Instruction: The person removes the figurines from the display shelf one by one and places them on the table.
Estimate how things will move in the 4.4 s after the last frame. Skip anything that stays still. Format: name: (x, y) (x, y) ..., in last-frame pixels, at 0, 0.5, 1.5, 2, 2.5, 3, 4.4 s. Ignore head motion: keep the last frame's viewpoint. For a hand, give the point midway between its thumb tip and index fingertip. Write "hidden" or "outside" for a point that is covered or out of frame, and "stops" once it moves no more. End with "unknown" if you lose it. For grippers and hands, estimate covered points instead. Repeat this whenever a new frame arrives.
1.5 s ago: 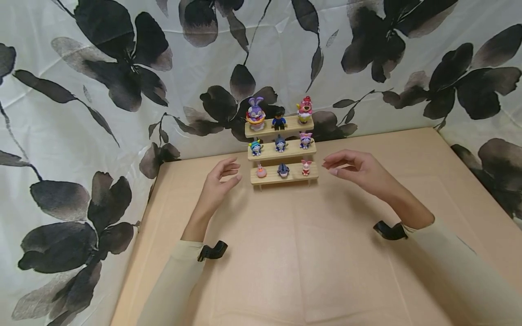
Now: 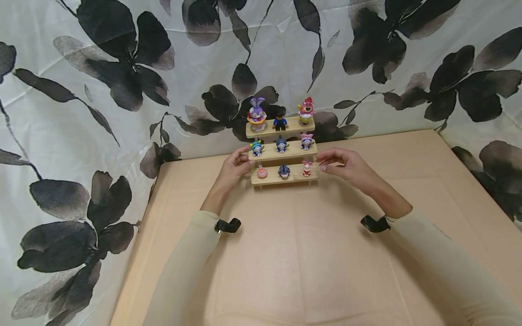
small pink piglet figurine: (307, 168) (307, 168) (307, 168) (307, 170) (308, 170) (309, 169) (313, 182)
right hand: (319, 162) (317, 164) (307, 166) (304, 169) (305, 168) (307, 168) (310, 183)

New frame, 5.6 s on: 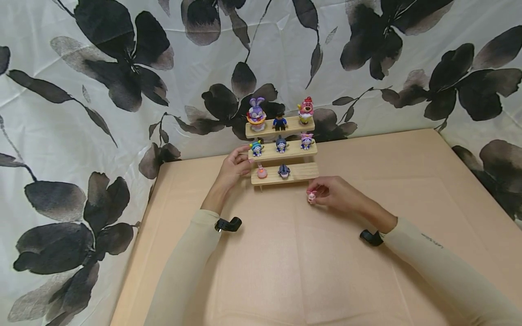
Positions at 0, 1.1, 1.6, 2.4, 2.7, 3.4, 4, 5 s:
right hand: (309, 199) (310, 197) (313, 195) (307, 183) (302, 178) (294, 172) (287, 171) (280, 174)

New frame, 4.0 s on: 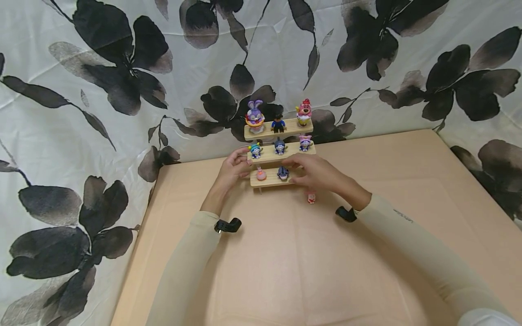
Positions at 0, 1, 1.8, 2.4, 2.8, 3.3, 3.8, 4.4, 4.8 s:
small dark blue donkey figurine: (283, 174) (283, 175) (284, 177) (285, 182) (284, 186) (282, 192) (281, 198) (284, 202) (287, 200)
right hand: (286, 172) (279, 175) (280, 178) (282, 183) (281, 188) (279, 195) (277, 200) (279, 205) (281, 204)

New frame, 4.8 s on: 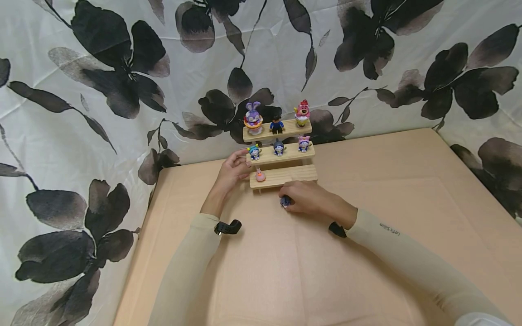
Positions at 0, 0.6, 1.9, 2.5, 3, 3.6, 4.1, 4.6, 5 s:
right hand: (281, 205) (284, 204) (284, 202) (279, 193) (275, 182) (271, 176) (267, 176) (263, 176) (259, 176)

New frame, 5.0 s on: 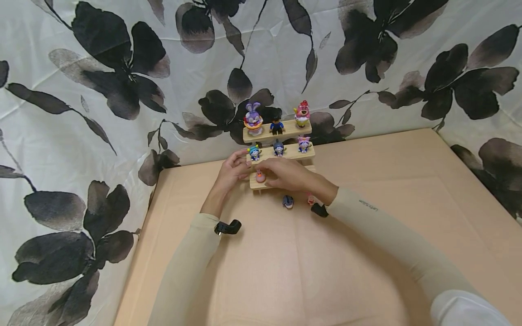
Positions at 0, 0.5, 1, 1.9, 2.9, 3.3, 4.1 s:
small round pink figurine: (260, 177) (260, 178) (260, 178) (264, 181) (266, 193) (267, 196) (267, 203)
right hand: (259, 176) (254, 174) (254, 177) (259, 180) (262, 194) (263, 197) (262, 203)

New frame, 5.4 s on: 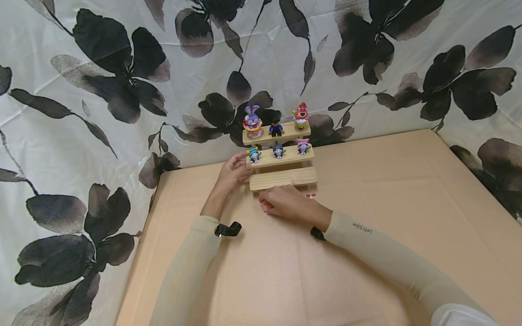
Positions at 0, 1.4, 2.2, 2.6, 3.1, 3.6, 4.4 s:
right hand: (263, 207) (272, 197) (282, 176) (290, 162) (297, 149) (300, 144) (300, 143)

